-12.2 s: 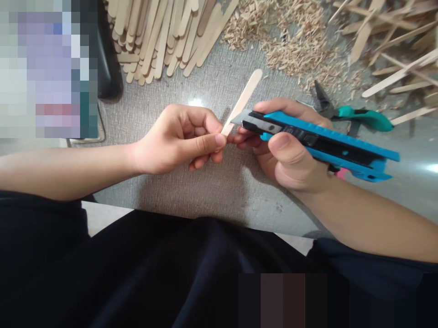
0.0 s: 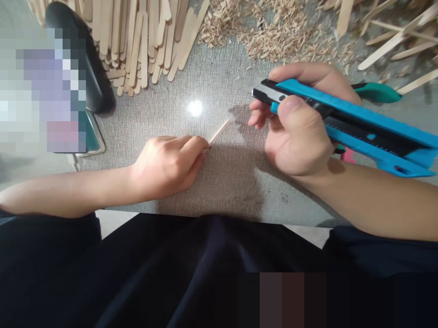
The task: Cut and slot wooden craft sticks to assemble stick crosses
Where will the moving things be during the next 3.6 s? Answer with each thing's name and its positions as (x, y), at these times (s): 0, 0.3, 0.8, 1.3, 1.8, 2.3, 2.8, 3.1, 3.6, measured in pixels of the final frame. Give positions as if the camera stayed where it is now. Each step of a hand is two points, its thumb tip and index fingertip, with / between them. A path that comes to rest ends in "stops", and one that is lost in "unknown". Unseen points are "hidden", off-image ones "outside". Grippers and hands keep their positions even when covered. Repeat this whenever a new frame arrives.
wooden craft stick: (214, 138) (213, 139) (204, 142) (208, 135) (208, 143) (207, 136) (211, 128) (214, 129) (216, 131)
blue utility knife: hidden hidden (329, 160) (316, 159) (319, 145) (308, 152) (309, 152) (305, 149) (302, 149)
left hand: (200, 154)/(200, 153) (194, 146)/(210, 132) (208, 148)/(207, 125) (204, 146)/(206, 138) (193, 178)/(220, 150) (200, 176)/(221, 142) (207, 187)/(227, 141) stops

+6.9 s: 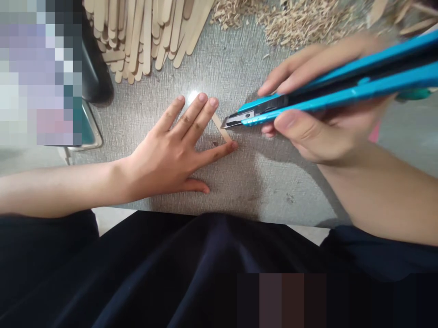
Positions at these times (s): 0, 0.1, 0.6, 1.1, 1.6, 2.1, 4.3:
wooden craft stick: (220, 127) (220, 126) (220, 125) (221, 126) (221, 127) (220, 127) (208, 107)
blue utility knife: (337, 89) (336, 107) (319, 142) (324, 139) (324, 144) (321, 152) hidden
left hand: (208, 188)/(239, 134) (208, 187)/(240, 135) (208, 185)/(241, 133) (209, 185)/(241, 135) (211, 185)/(240, 133) (225, 191)/(234, 131) (241, 145)/(221, 155)
right hand: (280, 112)/(269, 90) (260, 130)/(259, 118) (251, 137)/(237, 134) (259, 133)/(240, 120) (242, 139)/(241, 133) (237, 140)/(232, 133) unknown

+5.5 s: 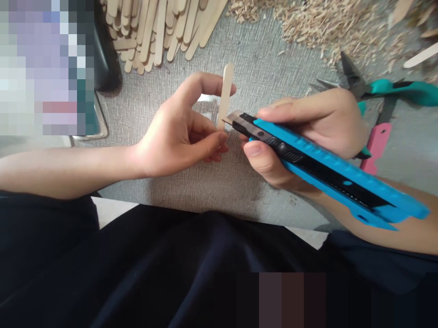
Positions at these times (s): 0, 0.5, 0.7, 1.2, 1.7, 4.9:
wooden craft stick: (224, 100) (223, 113) (221, 115) (232, 124) (235, 118) (226, 122)
blue utility knife: (325, 171) (331, 164) (330, 164) (341, 151) (349, 135) hidden
left hand: (239, 147)/(231, 99) (216, 145)/(225, 123) (213, 147)/(216, 140) (209, 164)/(231, 139) (208, 178)/(248, 134) (210, 175)/(249, 124)
right hand: (240, 146)/(248, 129) (237, 138)/(237, 130) (238, 138)/(238, 132) (246, 132)/(252, 125) (276, 113)/(274, 107) unknown

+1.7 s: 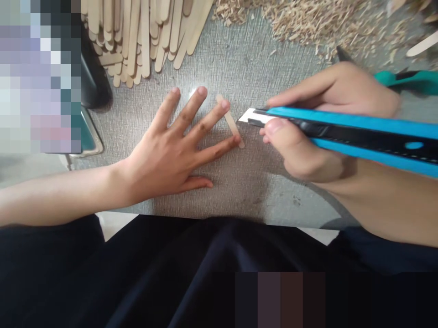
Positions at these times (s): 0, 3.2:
wooden craft stick: (231, 121) (222, 127)
left hand: (209, 183)/(245, 137) (210, 181)/(245, 128)

